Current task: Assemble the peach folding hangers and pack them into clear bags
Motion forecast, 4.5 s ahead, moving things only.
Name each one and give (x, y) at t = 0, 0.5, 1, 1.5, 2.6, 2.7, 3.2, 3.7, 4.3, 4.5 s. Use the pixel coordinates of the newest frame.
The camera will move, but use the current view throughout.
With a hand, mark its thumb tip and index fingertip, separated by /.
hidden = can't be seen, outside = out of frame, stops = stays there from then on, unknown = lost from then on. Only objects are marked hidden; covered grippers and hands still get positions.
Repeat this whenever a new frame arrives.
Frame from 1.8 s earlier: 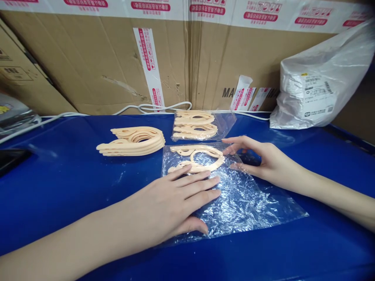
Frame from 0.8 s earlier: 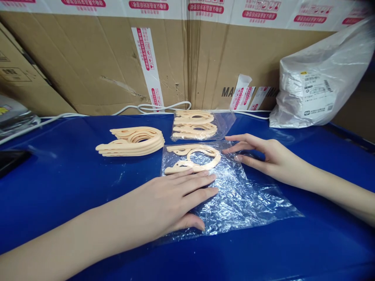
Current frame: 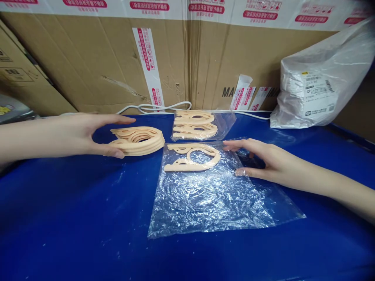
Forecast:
peach folding hanger: (134, 136) (141, 131) (212, 171) (211, 176) (216, 174) (217, 178) (288, 138) (251, 176) (222, 192) (212, 190)
left hand: (136, 136)/(137, 116) (135, 142)/(136, 117) (205, 196)/(210, 150) (209, 210)/(205, 146) (215, 206)/(204, 149) (220, 211)/(208, 153) (184, 217)/(198, 158) (184, 219)/(194, 159) (188, 214)/(194, 158) (185, 212)/(194, 158)
right hand: (236, 173)/(223, 144) (249, 157)/(231, 138) (240, 171)/(227, 148) (240, 175)/(226, 148) (234, 207)/(226, 151) (230, 207)/(219, 157) (293, 155)/(274, 107) (267, 196)/(236, 149) (255, 203)/(226, 158) (248, 197)/(222, 155)

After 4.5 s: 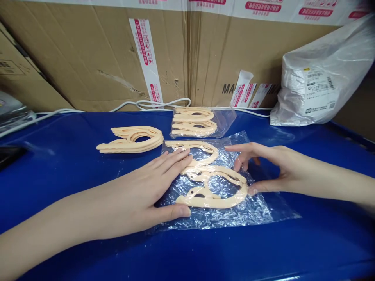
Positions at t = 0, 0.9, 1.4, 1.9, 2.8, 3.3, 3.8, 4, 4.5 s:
peach folding hanger: (212, 187) (197, 187) stops
peach folding hanger: (132, 137) (132, 137) (134, 135) (136, 132) (236, 148) (275, 157) (257, 154) (248, 151) (243, 153)
right hand: (248, 195)/(222, 152) (237, 189)/(221, 148) (240, 169)/(229, 137) (246, 154)/(237, 131) (242, 170)/(235, 125) (278, 170)/(261, 130) (255, 169)/(247, 130) (255, 163)/(248, 126) (252, 168)/(242, 135)

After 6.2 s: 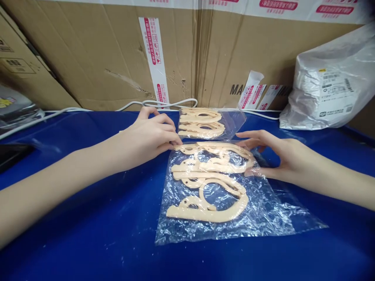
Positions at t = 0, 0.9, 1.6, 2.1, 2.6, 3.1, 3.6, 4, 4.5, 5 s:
peach folding hanger: (226, 158) (205, 155) (205, 156) stops
peach folding hanger: (146, 136) (146, 136) (146, 136) (146, 136) (146, 136) (146, 136) (146, 136) (147, 140) (167, 120) (243, 184)
left hand: (178, 142)/(179, 148) (178, 141)/(178, 146) (181, 142)/(181, 147) (187, 213)/(207, 154) (184, 211)/(208, 157) (193, 188)/(205, 195) (147, 149)/(156, 117) (137, 145)/(143, 129) (155, 134)/(158, 106) (223, 203)/(251, 154)
right hand: (243, 173)/(234, 138) (230, 162)/(230, 140) (231, 165)/(232, 144) (257, 199)/(233, 136) (249, 200)/(229, 141) (250, 200)/(228, 141) (262, 193)/(234, 140) (261, 172)/(239, 133) (278, 129)/(277, 108) (255, 214)/(254, 173)

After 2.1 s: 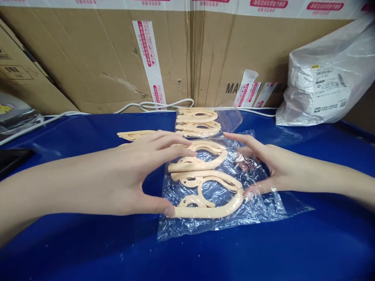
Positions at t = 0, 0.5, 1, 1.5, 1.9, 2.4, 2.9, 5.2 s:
peach folding hanger: (136, 136) (136, 136) (136, 136) (136, 136) (141, 141) (154, 120) (224, 178) (237, 188)
left hand: (177, 208)/(198, 152) (175, 207)/(198, 155) (184, 184)/(196, 192) (141, 149)/(150, 118) (132, 146)/(139, 130) (147, 135)/(150, 108) (212, 197)/(236, 150) (161, 214)/(186, 144)
right hand: (246, 194)/(225, 134) (240, 195)/(221, 139) (240, 195)/(220, 139) (252, 188)/(226, 137) (251, 167)/(230, 131) (265, 126)/(264, 106) (241, 208)/(241, 169) (262, 205)/(240, 168)

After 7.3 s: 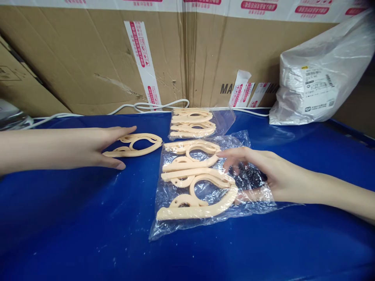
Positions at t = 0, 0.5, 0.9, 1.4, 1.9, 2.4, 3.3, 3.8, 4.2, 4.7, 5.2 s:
clear plastic bag: (213, 185) (215, 185) (215, 185) (215, 185) (218, 185) (215, 185) (214, 187) (228, 186) (235, 189) (233, 187) (222, 180)
peach folding hanger: (192, 155) (192, 155) (192, 155) (192, 155) (192, 155) (192, 155) (192, 155) (192, 155) (216, 145) (218, 146) (213, 149)
peach folding hanger: (198, 195) (198, 195) (198, 195) (198, 195) (198, 195) (198, 195) (198, 195) (198, 195) (237, 209) (222, 204) (210, 199)
peach folding hanger: (134, 144) (137, 136) (182, 128) (223, 170) (288, 123) (242, 158) (202, 173) (218, 177) (243, 177) (234, 176) (225, 175)
left hand: (128, 154)/(134, 128) (133, 135)/(132, 115) (170, 146)/(169, 91) (207, 186)/(232, 131) (202, 202)/(206, 140) (209, 209)/(200, 146) (201, 201)/(205, 152) (219, 201)/(238, 169) (241, 203)/(259, 182) (268, 192)/(262, 195) (268, 239)/(260, 224)
right hand: (237, 201)/(216, 155) (249, 138)/(243, 110) (246, 164)/(239, 126) (233, 196)/(218, 146) (298, 132)/(277, 88) (258, 177)/(231, 131) (241, 171)/(224, 134) (254, 146)/(239, 121) (265, 139)/(240, 110) (250, 171)/(225, 138) (246, 156)/(226, 146)

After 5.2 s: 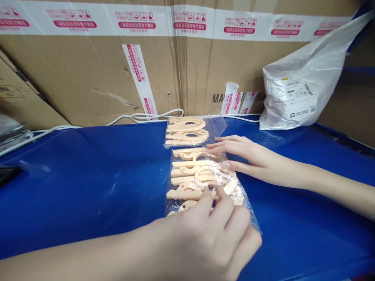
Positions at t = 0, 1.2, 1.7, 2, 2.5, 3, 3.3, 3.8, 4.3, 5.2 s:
clear plastic bag: (208, 186) (204, 188) (199, 154) (197, 139) (194, 124) (190, 123) (188, 123) stops
left hand: (240, 235)/(235, 224) outside/(232, 270) (150, 113)/(163, 118) (164, 111)/(170, 118) (168, 115)/(179, 118) (177, 121)/(185, 120) (183, 125)/(185, 118) (177, 120)/(175, 116) (203, 213)/(201, 168) (197, 205)/(191, 168)
right hand: (223, 165)/(209, 155) (212, 182)/(204, 160) unknown

